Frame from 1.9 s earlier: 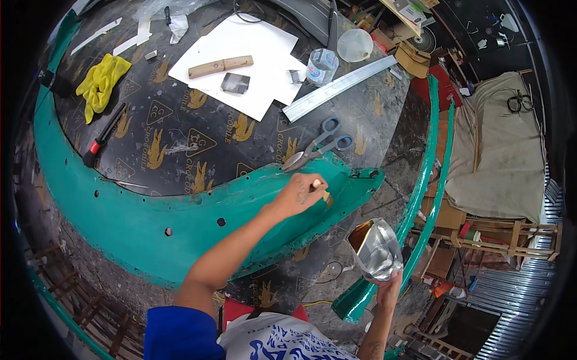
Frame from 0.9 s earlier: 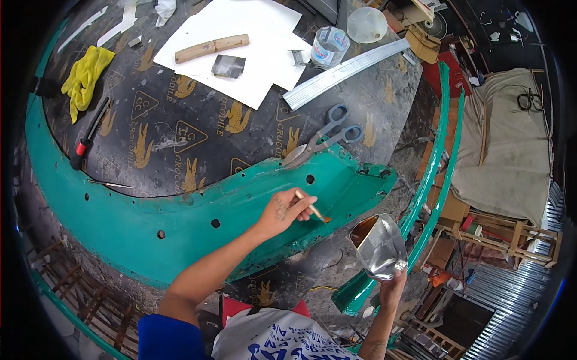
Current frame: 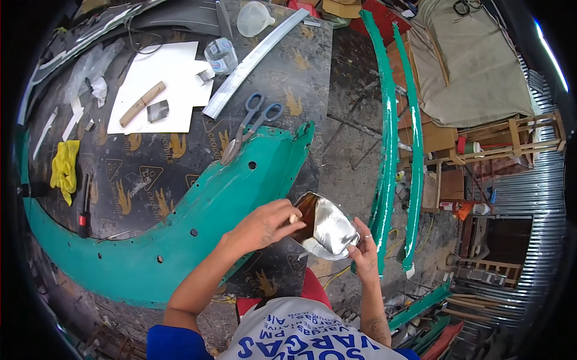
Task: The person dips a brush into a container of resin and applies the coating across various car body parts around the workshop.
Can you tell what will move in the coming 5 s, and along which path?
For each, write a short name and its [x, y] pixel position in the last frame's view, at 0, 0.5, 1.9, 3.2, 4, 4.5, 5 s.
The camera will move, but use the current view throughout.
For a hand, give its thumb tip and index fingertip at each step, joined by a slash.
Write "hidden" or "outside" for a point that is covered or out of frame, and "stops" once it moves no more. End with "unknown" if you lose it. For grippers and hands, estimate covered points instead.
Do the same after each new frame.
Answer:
small wooden-handled paintbrush: [296, 220] [250, 192] [246, 213] [240, 225] [247, 213] [280, 169] [289, 128]
cut-open silver resin container: [323, 226] [331, 210] [357, 212] [355, 209] [362, 212] [360, 216] [359, 217]
left hand: [302, 229]/[302, 218] [236, 188]/[243, 187] [247, 199]/[244, 210] [236, 230]/[244, 224] [240, 215]/[244, 210] [280, 155]/[278, 164] [282, 113]/[286, 124]
right hand: [347, 247]/[357, 220] [358, 230]/[362, 208] [383, 227]/[383, 212] [382, 225]/[382, 208] [387, 228]/[389, 211] [385, 231]/[386, 216] [384, 234]/[386, 216]

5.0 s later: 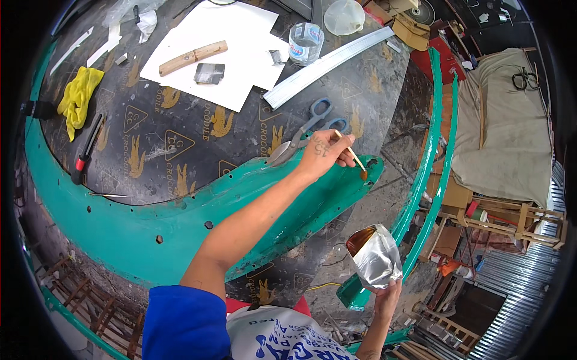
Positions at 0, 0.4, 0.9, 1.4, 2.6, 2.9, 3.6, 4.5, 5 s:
small wooden-handled paintbrush: [352, 155] [345, 139] [303, 202] [338, 245] [331, 180] [335, 160] [342, 157] [347, 156] [336, 163]
cut-open silver resin container: [374, 256] [374, 254] [364, 242] [358, 249] [402, 224] [400, 228] [401, 233] [401, 240] [399, 237]
left hand: [353, 136]/[350, 148] [339, 126]/[340, 134] [302, 193]/[300, 198] [340, 252]/[343, 241] [322, 170]/[321, 175] [324, 152]/[325, 156] [348, 156]/[341, 155] [352, 161]/[347, 157] [334, 166]/[337, 160]
right hand: [392, 280]/[397, 263] [394, 277]/[398, 260] [384, 266]/[391, 247] [371, 272]/[385, 250] [423, 253]/[425, 237] [421, 256]/[423, 240] [424, 261]/[423, 244] [420, 268]/[422, 252] [419, 265]/[423, 249]

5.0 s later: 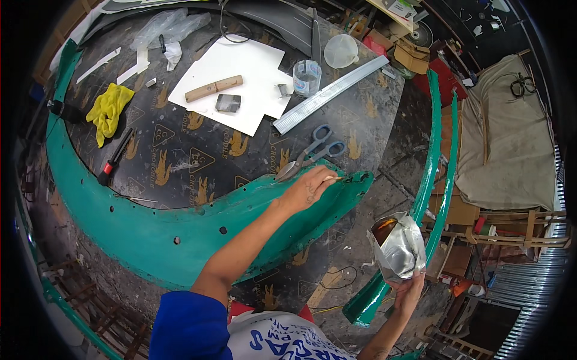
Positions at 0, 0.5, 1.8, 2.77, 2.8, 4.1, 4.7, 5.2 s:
small wooden-handled paintbrush: [334, 178] [313, 216] [266, 244] [281, 231] [283, 231] [337, 182] [262, 244] [263, 249]
cut-open silver resin container: [398, 247] [399, 246] [402, 247] [408, 249] [407, 248] [387, 286] [382, 289] [375, 306]
left hand: [333, 181]/[336, 176] [303, 220]/[313, 212] [266, 238]/[268, 238] [285, 220]/[282, 223] [286, 221]/[283, 223] [342, 185]/[335, 184] [263, 243]/[259, 239] [261, 247]/[257, 244]
right hand: [417, 272]/[422, 258] [420, 270]/[420, 256] [423, 270]/[419, 259] [430, 269]/[424, 260] [429, 269]/[424, 259] [405, 312]/[404, 299] [401, 312]/[404, 295] [390, 325]/[394, 310]

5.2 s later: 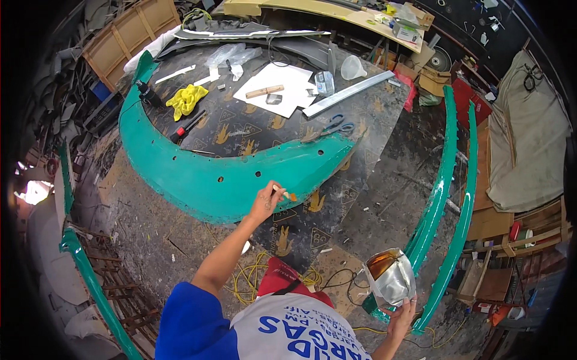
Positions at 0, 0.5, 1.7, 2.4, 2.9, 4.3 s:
small wooden-handled paintbrush: [285, 193] [231, 220] [189, 279] [252, 203] [283, 192] [137, 292]
cut-open silver resin container: [390, 278] [383, 278] [309, 288] [288, 302] [320, 307] [156, 265]
left hand: [283, 189]/[281, 189] [218, 219]/[223, 218] [177, 286]/[183, 282] [246, 208]/[249, 202] [280, 196]/[285, 189] [133, 299]/[135, 295]
right hand: [407, 300]/[413, 287] [402, 297]/[407, 281] [336, 300]/[339, 280] [304, 321]/[315, 305] [336, 323]/[346, 307] [164, 266]/[169, 250]

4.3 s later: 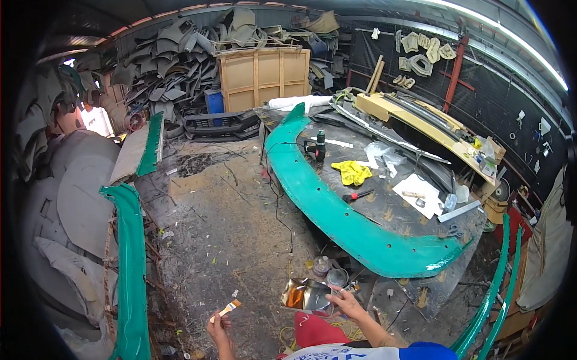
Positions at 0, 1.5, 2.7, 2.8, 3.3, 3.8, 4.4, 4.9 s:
small wooden-handled paintbrush: [226, 310] [225, 136] [276, 123] [276, 121] [280, 124] [283, 127] [286, 123] [283, 129]
cut-open silver resin container: [307, 295] [250, 152] [279, 124] [280, 124] [288, 124] [292, 129] [291, 136] [290, 136]
left hand: [216, 314]/[218, 311] [220, 133]/[223, 135] [275, 121]/[276, 123] [276, 119]/[277, 120] [277, 120]/[279, 123] [282, 125]/[283, 127] [283, 124]/[286, 123] [277, 129]/[282, 130]
right hand: [328, 298]/[329, 286] [256, 153]/[264, 154] [277, 126]/[287, 127] [278, 125]/[288, 127] [287, 126]/[296, 128] [291, 130]/[299, 134] [289, 136]/[298, 141] [288, 137]/[297, 142]

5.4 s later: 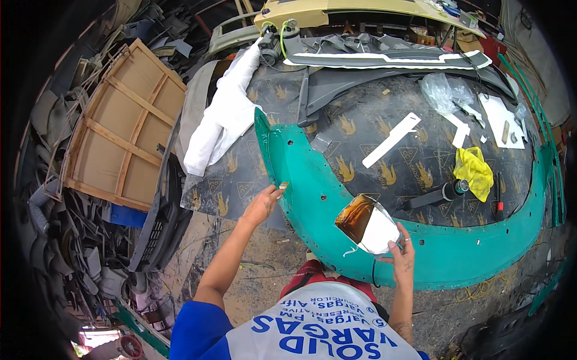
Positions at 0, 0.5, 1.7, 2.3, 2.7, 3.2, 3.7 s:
small wooden-handled paintbrush: [280, 189] [287, 203] [281, 207] [288, 222] [283, 184] [282, 222] [410, 294]
cut-open silver resin container: [368, 225] [370, 226] [374, 222] [377, 237] [377, 270] [400, 305] [424, 338]
left hand: [276, 200]/[284, 189] [279, 214]/[289, 206] [276, 219]/[284, 209] [282, 231]/[289, 221] [282, 191]/[286, 183] [279, 227]/[282, 220] [400, 290]/[403, 285]
right hand: [390, 243]/[399, 223] [392, 244]/[401, 225] [398, 237]/[405, 220] [395, 260]/[407, 243] [388, 299]/[405, 284] [406, 331]/[421, 317] [421, 358]/[432, 349]

